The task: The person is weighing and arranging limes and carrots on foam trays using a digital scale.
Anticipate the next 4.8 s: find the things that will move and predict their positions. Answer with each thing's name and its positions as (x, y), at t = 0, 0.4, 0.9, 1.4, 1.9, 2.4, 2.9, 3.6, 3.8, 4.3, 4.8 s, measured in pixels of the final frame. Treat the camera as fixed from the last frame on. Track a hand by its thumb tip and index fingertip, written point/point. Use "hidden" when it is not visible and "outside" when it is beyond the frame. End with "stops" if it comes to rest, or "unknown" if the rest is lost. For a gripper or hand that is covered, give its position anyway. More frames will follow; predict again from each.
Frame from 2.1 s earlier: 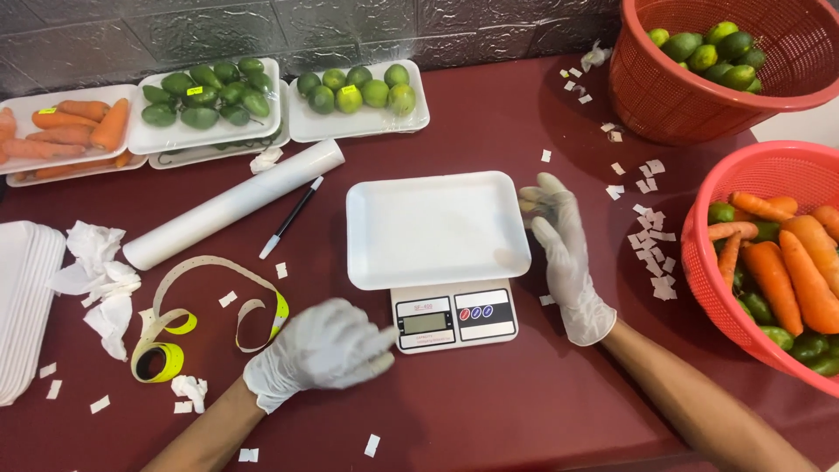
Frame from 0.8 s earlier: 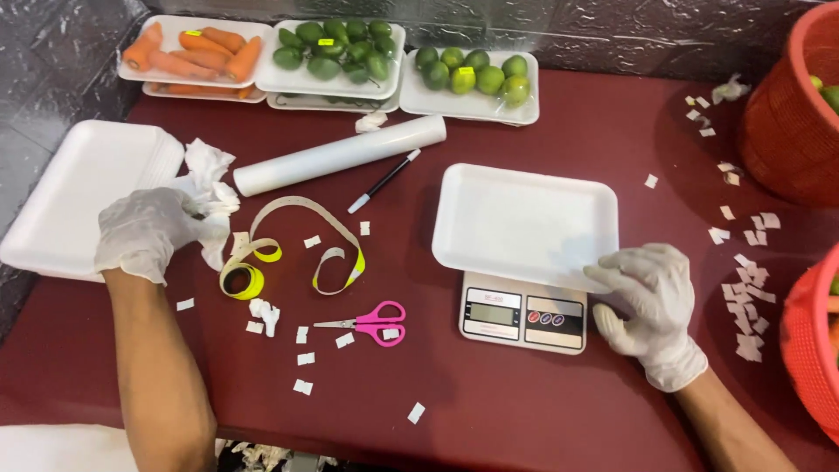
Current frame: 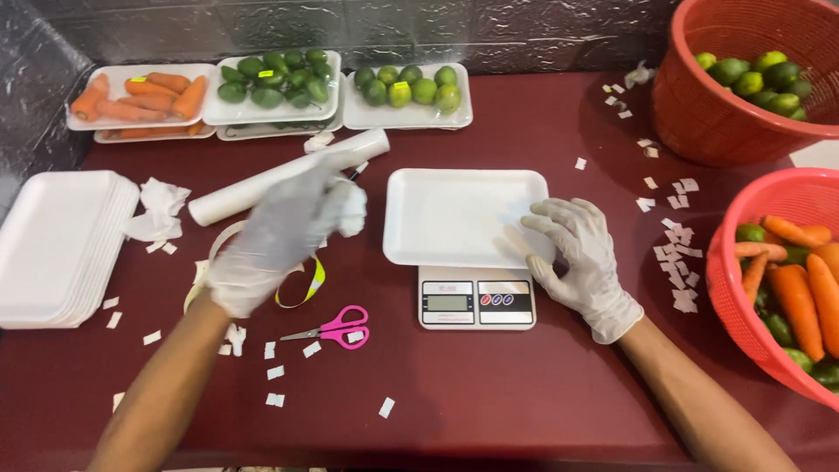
crumpled white tissue: (349, 208) (455, 217) (492, 211) (492, 214) (492, 226) (509, 219) (450, 250) (477, 229) (462, 242) (454, 221) (468, 238)
left hand: (366, 196)/(367, 184) (458, 212)/(461, 198) (494, 209)/(497, 199) (494, 210)/(495, 200) (488, 224)/(492, 221) (511, 235)/(515, 238) (461, 250)/(470, 251) (444, 241)/(450, 228) (436, 245)/(445, 235) (458, 223)/(456, 206) (466, 224)/(470, 203)
right hand: (527, 255)/(525, 218) (528, 230)/(525, 223) (529, 235)/(522, 231) (522, 243)/(516, 231) (521, 245)/(518, 226) (519, 247)/(516, 228) (523, 244)/(518, 224) (524, 241)/(522, 221) stops

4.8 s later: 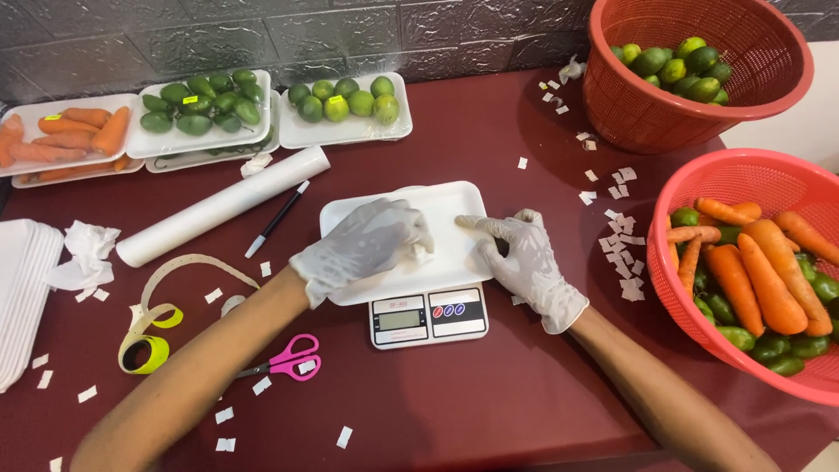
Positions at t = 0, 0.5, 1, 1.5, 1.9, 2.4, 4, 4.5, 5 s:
crumpled white tissue: (419, 250) (438, 225) (399, 272) (345, 255) (372, 214) (311, 217) (164, 293) stops
left hand: (416, 236)/(418, 214) (443, 230)/(443, 225) (407, 274)/(398, 274) (343, 261)/(341, 261) (372, 219)/(375, 210) (321, 215)/(337, 206) unknown
right hand: (474, 244)/(461, 223) (475, 244)/(467, 228) (476, 246)/(469, 231) (479, 245)/(472, 229) (480, 241)/(471, 226) (477, 236)/(471, 209) (511, 215)/(506, 185) (506, 220)/(500, 193) (521, 211)/(512, 217)

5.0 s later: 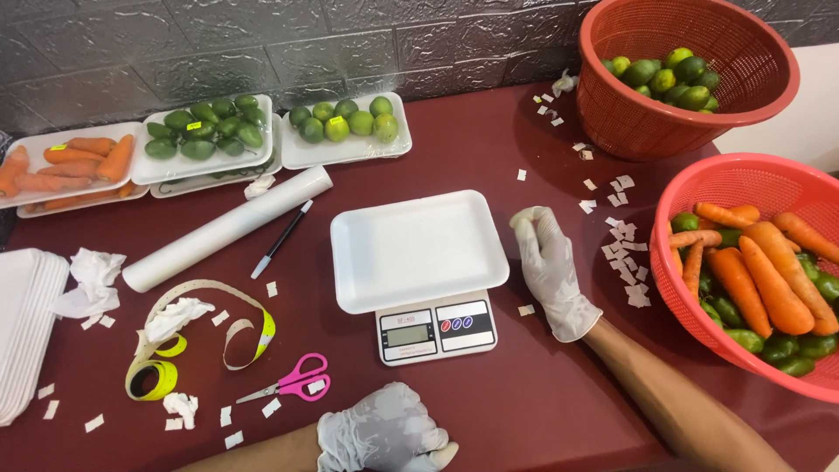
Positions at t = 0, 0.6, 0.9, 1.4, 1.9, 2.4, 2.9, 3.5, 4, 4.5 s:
left hand: (452, 440)/(406, 447) (451, 420)/(407, 433) (451, 415)/(410, 428) stops
right hand: (524, 222)/(516, 228) (496, 338)/(475, 308) (470, 361)/(445, 330) (457, 346)/(445, 327) (465, 318)/(450, 295) (454, 286)/(451, 270) (462, 275)/(453, 271) (460, 281)/(452, 273) stops

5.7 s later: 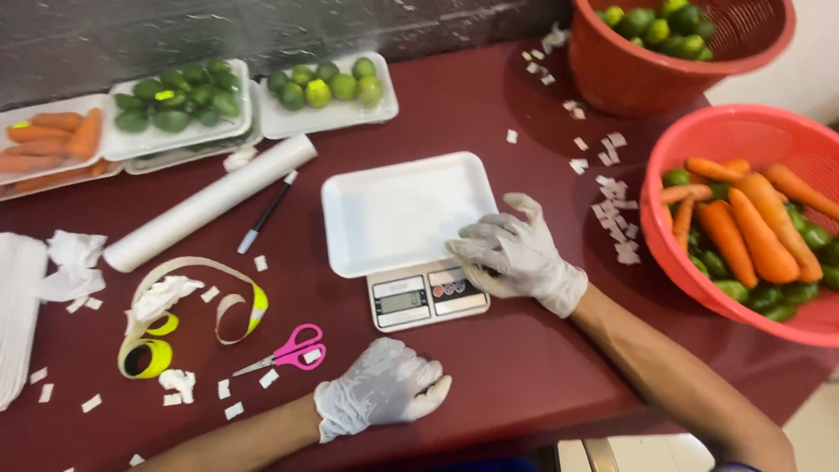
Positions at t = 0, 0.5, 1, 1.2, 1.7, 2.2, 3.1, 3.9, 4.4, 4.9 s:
green lime: hidden hidden hidden hidden hidden hidden (344, 205) (387, 220) stops
right hand: (464, 258)/(450, 242) (549, 141)/(553, 89) (649, 39)/(664, 34) (659, 46)/(658, 31) (664, 51)/(672, 36) (661, 46)/(668, 35) (388, 201)/(371, 190) outside (680, 12)/outside (617, 27)/(611, 15)

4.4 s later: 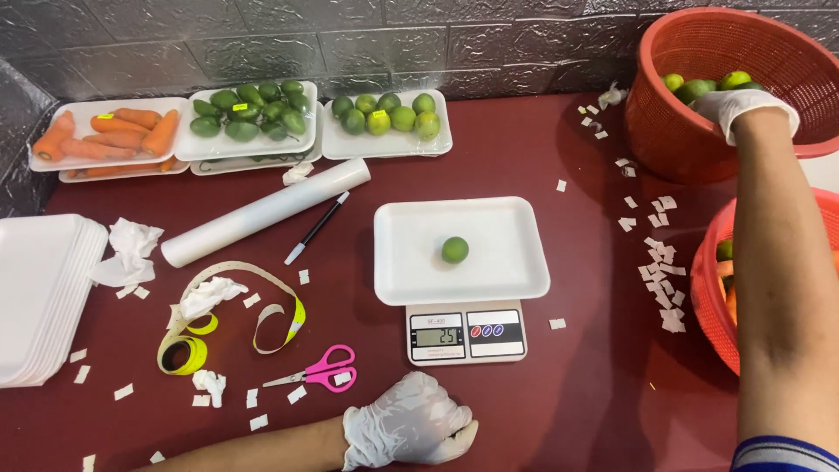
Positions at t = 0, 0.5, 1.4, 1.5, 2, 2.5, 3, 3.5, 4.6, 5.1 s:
right hand: (744, 89)/(733, 74) (678, 96)/(672, 83) (439, 241)/(422, 227) (437, 250)/(423, 231) (595, 42)/(579, 29) (755, 101)/(755, 95) (751, 94)/(749, 83) (678, 94)/(683, 89) (450, 234)/(440, 221) (557, 92)/(548, 84)

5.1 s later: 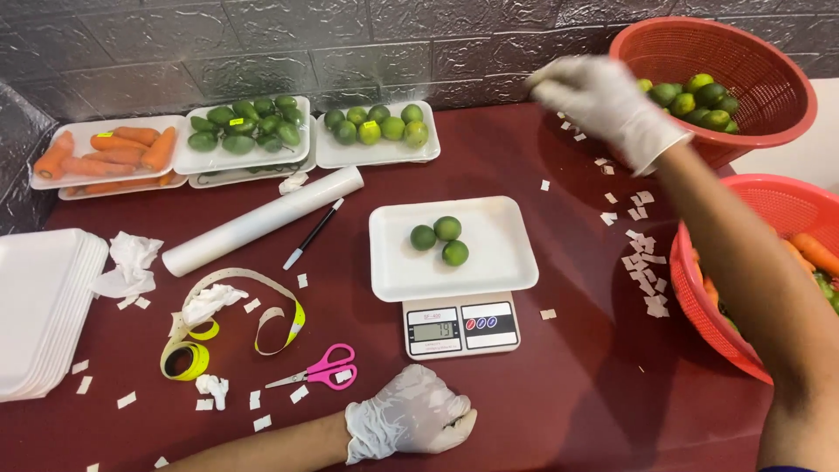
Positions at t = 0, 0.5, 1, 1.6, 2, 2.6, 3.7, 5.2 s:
green lime: hidden hidden hidden (528, 177) (484, 221) (480, 228) stops
right hand: (541, 95)/(532, 88) (711, 126)/(728, 90) (693, 113)/(718, 105) (528, 196)/(523, 167) (485, 233)/(478, 209) (488, 203)/(489, 191) (711, 141)/(716, 125) (567, 183)/(557, 144)

